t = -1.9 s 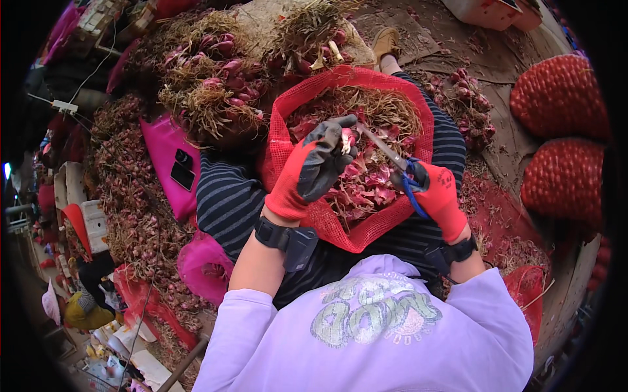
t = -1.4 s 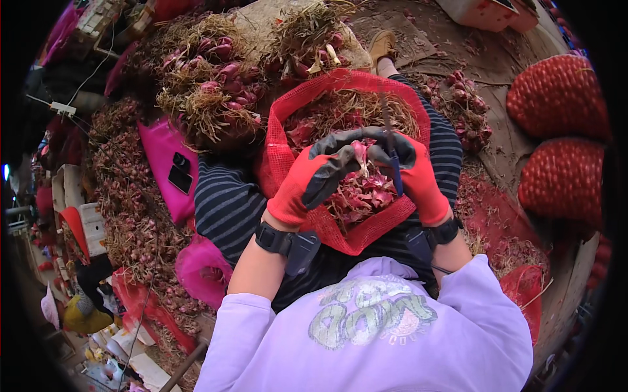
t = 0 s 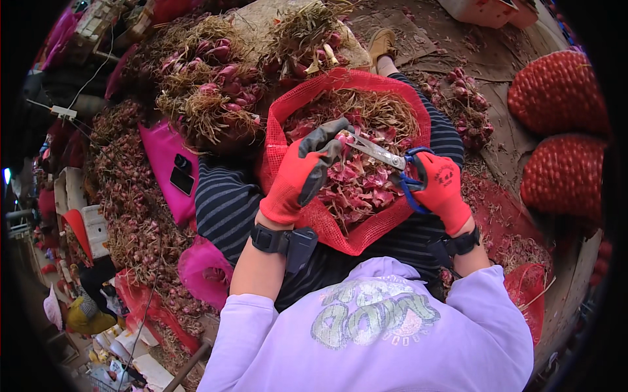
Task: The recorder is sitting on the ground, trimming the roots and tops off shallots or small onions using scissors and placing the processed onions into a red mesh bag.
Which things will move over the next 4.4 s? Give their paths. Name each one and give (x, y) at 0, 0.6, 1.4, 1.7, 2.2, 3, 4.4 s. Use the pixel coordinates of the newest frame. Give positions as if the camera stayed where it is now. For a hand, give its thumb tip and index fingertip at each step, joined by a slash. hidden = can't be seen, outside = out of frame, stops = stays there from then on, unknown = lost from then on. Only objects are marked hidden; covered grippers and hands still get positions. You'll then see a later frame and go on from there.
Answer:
blue-handled scissors: (397, 163) (403, 164) (401, 140) (402, 136) (414, 132) (367, 151) (366, 147)
small pink shallot: (344, 139) (357, 156) (360, 149) (363, 148) (361, 147) (354, 159) hidden
left hand: (336, 141)/(344, 124) (353, 154)/(360, 136) (341, 145)/(356, 135) (349, 146)/(360, 138) (344, 146)/(359, 138) (345, 151)/(353, 148) (350, 152)/(355, 141)
right hand: (403, 179)/(414, 160) (399, 182)/(405, 166) (378, 154)/(368, 148) (382, 153)/(372, 154) (397, 148)/(382, 148) (375, 156)/(380, 146) (365, 162)/(368, 152)

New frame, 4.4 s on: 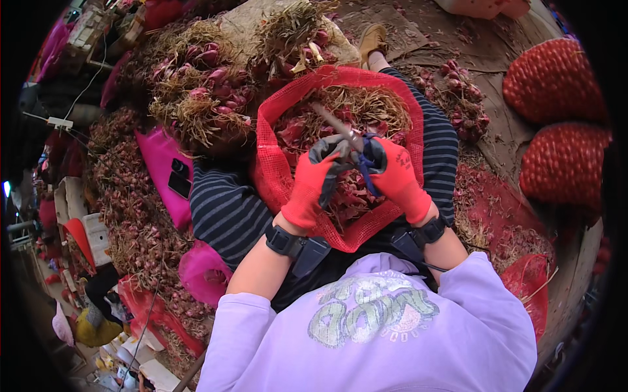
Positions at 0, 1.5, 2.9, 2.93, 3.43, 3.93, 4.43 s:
blue-handled scissors: (357, 143) (348, 156) (384, 158) (384, 158) (385, 157) (392, 157) (390, 157)
small pink shallot: hidden hidden (322, 125) (322, 125) (326, 135) (333, 131) (330, 137)
left hand: (342, 149)/(347, 137) (340, 155)/(345, 139) (310, 125)/(317, 111) (310, 125)/(317, 111) (326, 135)/(330, 123) (324, 131)/(329, 116) (329, 139)/(334, 124)
right hand: (357, 158)/(360, 148) (357, 164)/(361, 151) (391, 175)/(402, 157) (392, 175)/(403, 157) (393, 174)/(403, 157) (400, 174)/(409, 154) (400, 175)/(409, 153)

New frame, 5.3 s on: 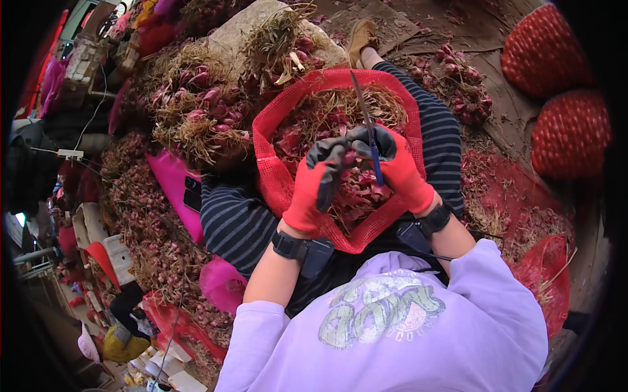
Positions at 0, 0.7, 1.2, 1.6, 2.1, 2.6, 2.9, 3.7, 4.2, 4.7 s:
blue-handled scissors: (371, 135) (369, 145) (355, 152) (374, 135) (349, 141) (385, 124) (377, 158) (386, 158) (393, 155) (350, 140)
small pink shallot: (349, 157) (344, 146) (344, 139) (341, 145) (339, 142) (337, 140) (313, 129) (324, 129) (337, 141) (342, 149)
left hand: (339, 148)/(344, 136) (338, 156)/(344, 139) (334, 156)/(336, 130) (344, 160)/(337, 127) (342, 166)/(338, 135) (329, 147)/(330, 124) (304, 140)/(303, 122) (328, 155)/(319, 125) (329, 165)/(330, 126) (337, 165)/(341, 138)
right hand: (357, 150)/(354, 132) (360, 159)/(361, 145) (357, 165)/(361, 156) (360, 150)/(358, 145) (353, 152)/(354, 141) (374, 146)/(366, 142) (378, 178)/(390, 158) (392, 176)/(403, 161) (383, 170)/(386, 161) (355, 154)/(357, 137)

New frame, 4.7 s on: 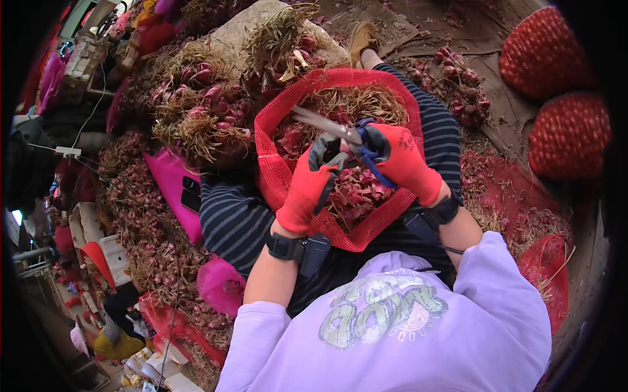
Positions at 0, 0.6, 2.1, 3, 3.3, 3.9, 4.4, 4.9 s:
blue-handled scissors: (353, 137) (386, 131) (377, 145) (358, 109) (362, 124) (352, 131) (274, 39) (327, 98)
small pink shallot: (344, 147) (342, 162) (228, 290) hidden hidden hidden hidden hidden
bunch of shallots with dry stalks: (280, 48) (280, 48) (280, 48) (280, 48) (277, 48) (281, 59) (266, 67) (275, 65)
plump purple shallot: hidden hidden hidden hidden hidden hidden (253, 101) (246, 114)
left hand: (339, 163)/(343, 136) (332, 169)/(340, 140) (231, 301)/(222, 290) (244, 171)/(243, 153) (277, 90)/(265, 83) (250, 93)/(262, 86) (255, 112)/(257, 97) (243, 114)/(247, 102)
right hand: (357, 152)/(360, 134) (379, 148)/(370, 145) (370, 156)/(362, 147) (351, 127)/(358, 112) (356, 139)/(365, 130) (350, 151)/(350, 137) (276, 53)/(277, 35) (330, 102)/(339, 131)

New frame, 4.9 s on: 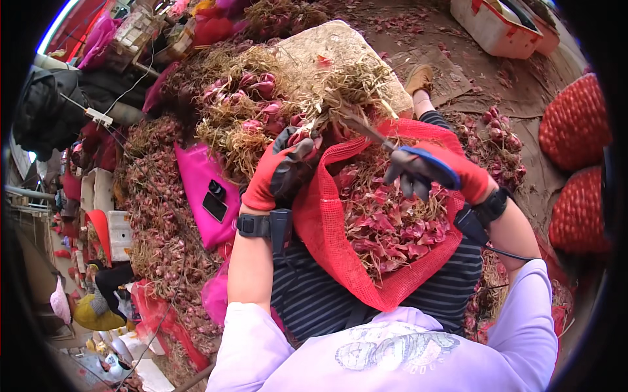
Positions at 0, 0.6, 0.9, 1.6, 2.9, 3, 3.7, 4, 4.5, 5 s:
blue-handled scissors: (391, 147) (368, 135) (369, 159) (349, 108) (446, 191) (452, 189) (413, 209) (408, 202) (415, 264) (401, 256)
bunch of shallots with dry stalks: (343, 98) (350, 96) (348, 106) (342, 76) (335, 80) stops
plump purple shallot: (302, 141) (298, 142) (286, 141) (254, 179) (358, 193) (363, 192) (381, 233) (368, 229) (360, 230) (360, 244)
left hand: (300, 140)/(305, 128) (296, 132)/(303, 133) (270, 126)/(276, 140) (235, 193)/(237, 147) (340, 195)/(343, 185) (343, 198)/(343, 186) (384, 242)/(379, 221) (365, 239)/(366, 220) (347, 228)/(355, 222) (351, 243)/(358, 229)
right hand: (394, 154)/(393, 183) (369, 141)/(376, 162) (373, 163)/(382, 196) (344, 124)/(372, 120) (421, 197)/(412, 183) (421, 198)/(416, 182) (399, 228)/(397, 214) (397, 220)/(391, 219) (411, 281)/(420, 276) (392, 275)/(403, 265)

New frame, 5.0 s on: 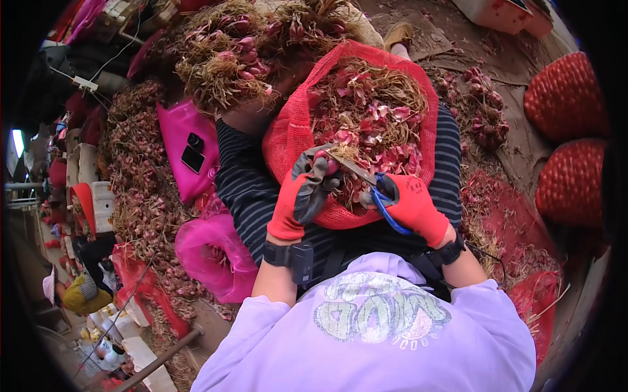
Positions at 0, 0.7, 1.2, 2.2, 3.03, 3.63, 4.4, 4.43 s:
blue-handled scissors: (374, 182) (381, 174) (378, 184) (367, 125) (384, 118) (379, 117) (385, 127) (387, 125)
plump purple shallot: (328, 164) (327, 159) (325, 156) (340, 150) hidden hidden (340, 150) (336, 150)
left hand: (317, 161)/(326, 150) (321, 160)/(319, 144) (332, 163)/(314, 135) (338, 166)/(324, 129) (345, 150)/(337, 136) (336, 147)/(324, 134) (333, 156)/(337, 143) (330, 156)/(335, 143)
right hand: (365, 202)/(377, 195) (374, 197)/(381, 183) (373, 199)/(386, 191) (360, 151)/(349, 140) (363, 148)/(361, 140) (375, 145)/(363, 146) (366, 158)/(354, 148) (367, 156)/(354, 148)

